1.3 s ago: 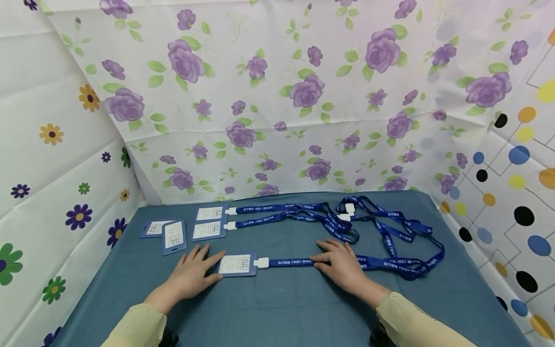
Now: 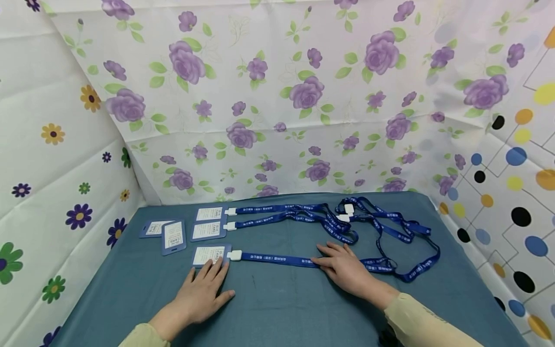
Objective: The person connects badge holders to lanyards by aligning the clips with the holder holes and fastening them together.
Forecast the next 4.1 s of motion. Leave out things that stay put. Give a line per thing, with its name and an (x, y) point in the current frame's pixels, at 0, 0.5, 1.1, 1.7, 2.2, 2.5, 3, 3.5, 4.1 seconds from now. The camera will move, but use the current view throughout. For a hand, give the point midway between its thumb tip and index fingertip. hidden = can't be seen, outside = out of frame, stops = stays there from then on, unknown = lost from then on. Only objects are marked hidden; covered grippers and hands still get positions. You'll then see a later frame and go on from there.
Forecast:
blue lanyard with white clip: (317, 262) (312, 262) (311, 249) (304, 236) (300, 228) stops
right hand: (312, 261) (315, 266) (311, 262) (302, 247) (297, 238) (295, 233) (304, 229) (328, 224) (360, 219)

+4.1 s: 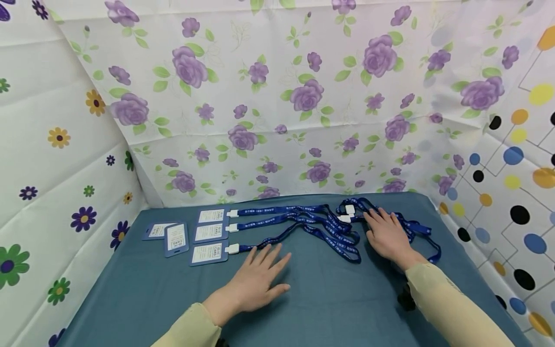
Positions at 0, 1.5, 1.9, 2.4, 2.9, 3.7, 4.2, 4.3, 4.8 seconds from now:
blue lanyard with white clip: (411, 238) (413, 242) (425, 248) (424, 250) (424, 254) (405, 261) (390, 259) stops
right hand: (360, 220) (369, 236) (383, 245) (371, 247) (373, 261) (335, 286) (310, 273) (311, 273) (311, 277)

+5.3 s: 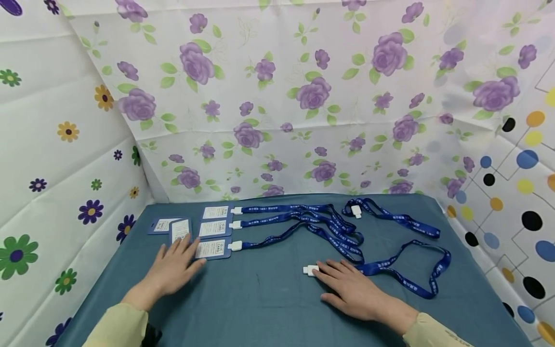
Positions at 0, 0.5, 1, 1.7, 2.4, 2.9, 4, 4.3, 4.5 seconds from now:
blue badge holder with white card: (180, 232) (181, 233) (172, 246) (169, 257) (175, 275) (204, 288) (244, 281) (264, 277) (276, 277)
left hand: (203, 247) (190, 244) (184, 257) (173, 263) (173, 278) (202, 291) (241, 294) (261, 290) (272, 289)

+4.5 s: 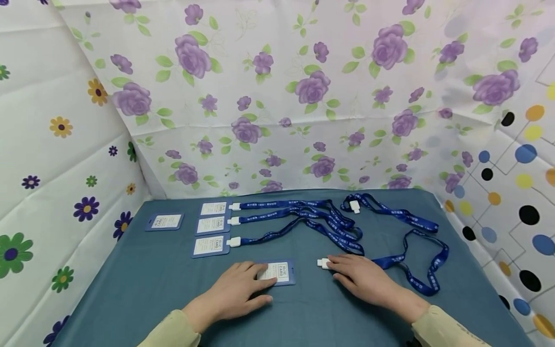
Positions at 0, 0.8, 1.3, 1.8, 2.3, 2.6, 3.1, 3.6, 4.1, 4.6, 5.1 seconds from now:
blue badge holder with white card: (275, 274) (279, 273) (284, 274) (287, 275) (288, 276) (288, 277) (288, 279) (288, 279) (288, 279) hidden hidden
left hand: (272, 285) (266, 269) stops
right hand: (325, 268) (325, 262) (319, 264) (319, 267) (318, 270) (317, 271) (318, 272) stops

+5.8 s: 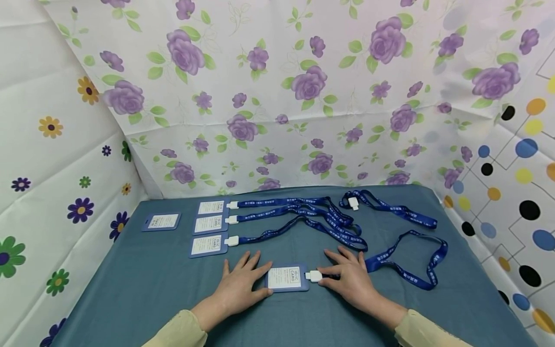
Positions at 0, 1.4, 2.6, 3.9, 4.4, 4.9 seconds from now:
blue lanyard with white clip: (390, 254) (373, 271) (318, 274) (299, 240) (298, 237) (296, 236)
right hand: (315, 273) (306, 275) (326, 275) (298, 256) (312, 270) (315, 265)

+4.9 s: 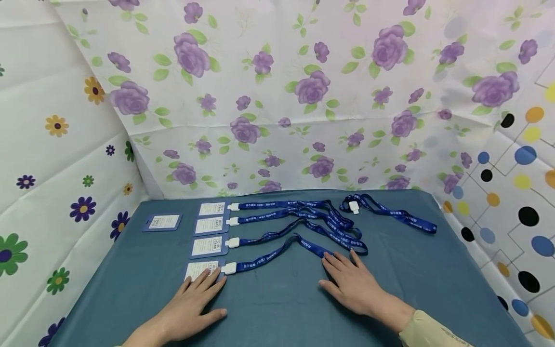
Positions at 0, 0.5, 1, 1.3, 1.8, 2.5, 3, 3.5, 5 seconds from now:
blue lanyard with white clip: (390, 213) (390, 213) (390, 213) (390, 213) (390, 213) (390, 213) (392, 212) (395, 213) (457, 205)
right hand: (316, 267) (318, 265) (321, 263) (327, 251) (356, 224) (352, 211) (346, 207) (356, 207) (468, 130)

